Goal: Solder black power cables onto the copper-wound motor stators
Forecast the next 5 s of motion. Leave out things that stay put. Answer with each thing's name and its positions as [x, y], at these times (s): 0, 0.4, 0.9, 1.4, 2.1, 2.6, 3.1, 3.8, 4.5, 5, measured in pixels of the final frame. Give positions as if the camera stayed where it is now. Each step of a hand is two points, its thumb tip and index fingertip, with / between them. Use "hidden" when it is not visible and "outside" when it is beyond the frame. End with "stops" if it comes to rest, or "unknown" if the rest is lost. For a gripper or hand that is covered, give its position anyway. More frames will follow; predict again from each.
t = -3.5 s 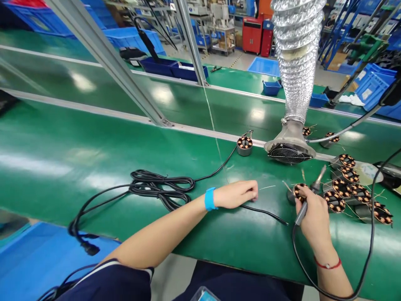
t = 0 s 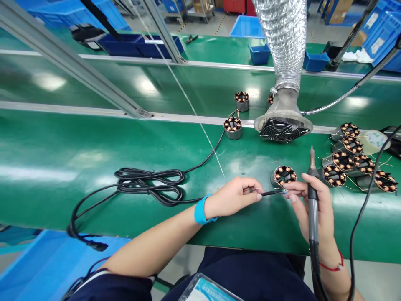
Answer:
soldering iron: [313, 201] [310, 197] [308, 193] [308, 188] [309, 204] [303, 203] [302, 202] [302, 189] [297, 172] [294, 175]
left hand: [260, 196]/[260, 198] [264, 200]/[260, 203] [271, 183]/[273, 191] [282, 190]/[276, 194] [263, 165]/[265, 169] [262, 162]/[266, 167] [263, 162]/[266, 167] [264, 162]/[268, 167] [265, 163]/[267, 168] [269, 166]/[268, 172]
right hand: [292, 196]/[301, 178] [286, 194]/[297, 176] [284, 190]/[299, 172] [283, 186]/[297, 170] [298, 195]/[296, 185] [292, 195]/[290, 186] [292, 195]/[289, 186] [289, 188]/[302, 171] [278, 172]/[288, 152] [275, 172]/[289, 154]

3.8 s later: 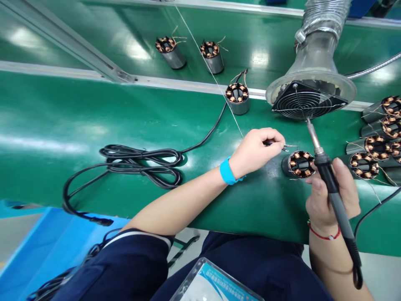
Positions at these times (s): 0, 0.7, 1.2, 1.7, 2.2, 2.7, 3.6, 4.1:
soldering iron: [330, 184] [325, 162] [322, 166] [320, 176] [332, 190] [331, 224] [328, 222] [319, 185]
black power cable: [144, 169] [134, 170] [127, 172] [133, 172] [141, 174] [148, 175] [148, 175] [143, 175]
left hand: [279, 146]/[283, 152] [280, 147]/[282, 153] [287, 152]/[285, 159] [278, 154]/[279, 161] stops
right hand: [310, 180]/[334, 162] [297, 159]/[316, 135] [294, 159]/[319, 137] [294, 174]/[310, 148] [311, 173]/[329, 151] [314, 207]/[315, 198] [310, 202]/[316, 190] [298, 172]/[313, 150]

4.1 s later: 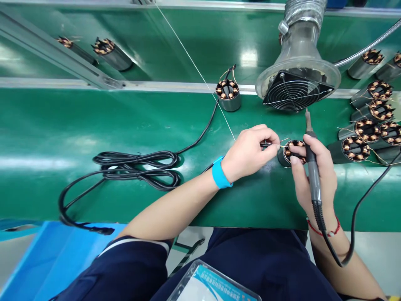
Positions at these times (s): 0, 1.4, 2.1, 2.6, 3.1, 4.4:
soldering iron: [313, 169] [311, 167] [331, 180] [331, 211] [327, 211] [319, 175]
left hand: [272, 147]/[276, 152] [276, 149]/[279, 155] [273, 155]/[278, 159] [274, 159]/[277, 161] [273, 159]/[277, 160] [277, 158]/[280, 159]
right hand: [293, 159]/[305, 135] [291, 164]/[302, 139] [311, 171]/[324, 149] [313, 201]/[317, 192] [309, 200]/[312, 193] [297, 167]/[306, 146]

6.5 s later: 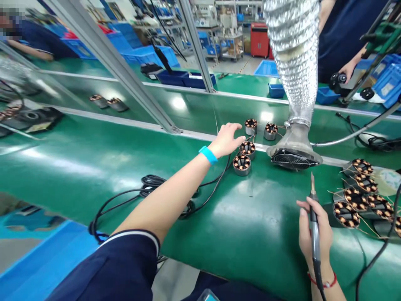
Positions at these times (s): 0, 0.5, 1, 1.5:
soldering iron: [314, 227] [308, 213] [313, 213] [345, 240]
copper-wound motor stator: [251, 127] [248, 126] [248, 128] [258, 150]
copper-wound motor stator: [271, 131] [271, 131] [264, 127] [308, 184]
left hand: [244, 137]/[243, 130] [253, 125]/[251, 120] [258, 125]/[251, 117] [257, 165]/[261, 142]
right hand: [301, 212]/[306, 199] [298, 207]/[298, 196] [309, 205]/[307, 194] [327, 221]/[345, 211]

